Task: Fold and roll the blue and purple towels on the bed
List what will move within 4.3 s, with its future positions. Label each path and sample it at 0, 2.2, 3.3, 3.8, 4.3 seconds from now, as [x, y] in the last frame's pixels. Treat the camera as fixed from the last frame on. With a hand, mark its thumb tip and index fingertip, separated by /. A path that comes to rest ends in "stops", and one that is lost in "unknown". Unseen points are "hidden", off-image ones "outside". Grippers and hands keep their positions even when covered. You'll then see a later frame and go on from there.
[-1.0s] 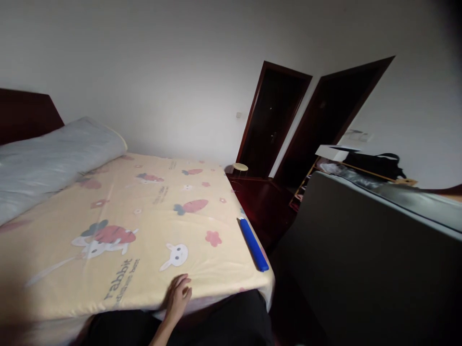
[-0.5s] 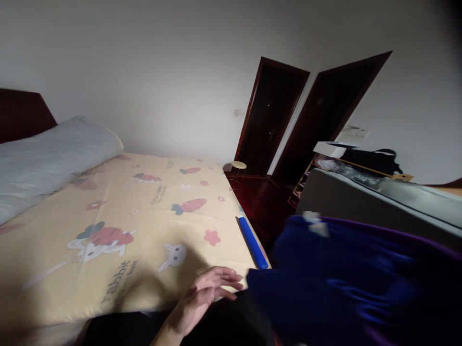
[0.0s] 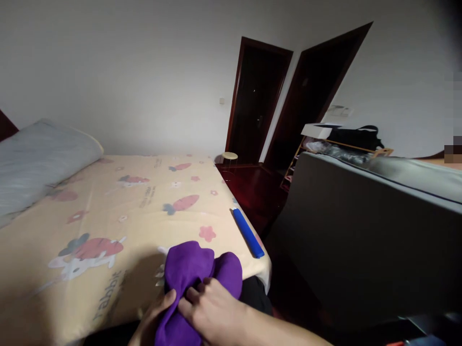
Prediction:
purple towel: [196, 279] [38, 284] [33, 284] [97, 235] [219, 246]
left hand: [170, 284]/[182, 279] [15, 303]/outside [54, 286]/[57, 283] [126, 212]/[129, 213] unknown
right hand: [188, 333]/[183, 309] [224, 273]/[224, 256] [244, 265]/[238, 263] [222, 265]/[217, 259] [198, 238]/[192, 226]

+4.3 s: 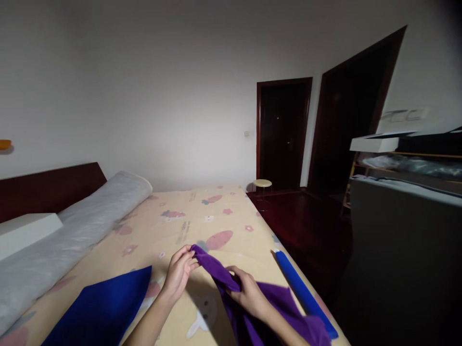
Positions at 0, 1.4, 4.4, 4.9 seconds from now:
purple towel: [260, 308] [225, 291] [217, 304] [217, 310]
right hand: [232, 291]/[225, 274] [267, 256]/[275, 255] [297, 319]/[298, 326] [314, 339]/outside

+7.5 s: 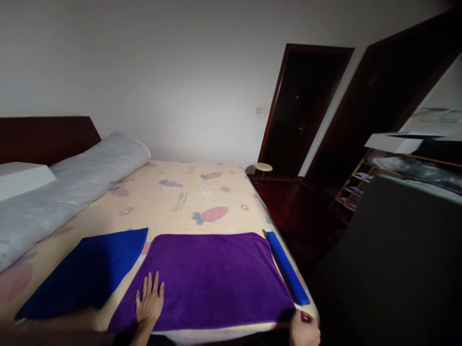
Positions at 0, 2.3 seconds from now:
purple towel: [209, 281] [208, 267]
left hand: [161, 285]/[156, 273] [158, 238]/[158, 238]
right hand: [300, 309]/[297, 308] [262, 243]/[261, 242]

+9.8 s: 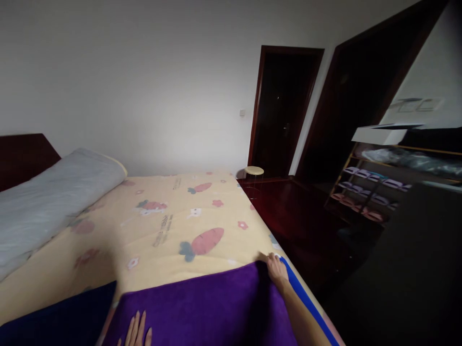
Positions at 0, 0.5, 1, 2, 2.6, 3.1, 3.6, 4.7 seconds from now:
right hand: [270, 264]/[265, 261] [269, 265]/[264, 259] [240, 283]/[238, 267] [258, 270]/[266, 259] [216, 296]/[214, 278] [258, 268]/[267, 257] [211, 293]/[209, 276] [249, 312]/[252, 291]

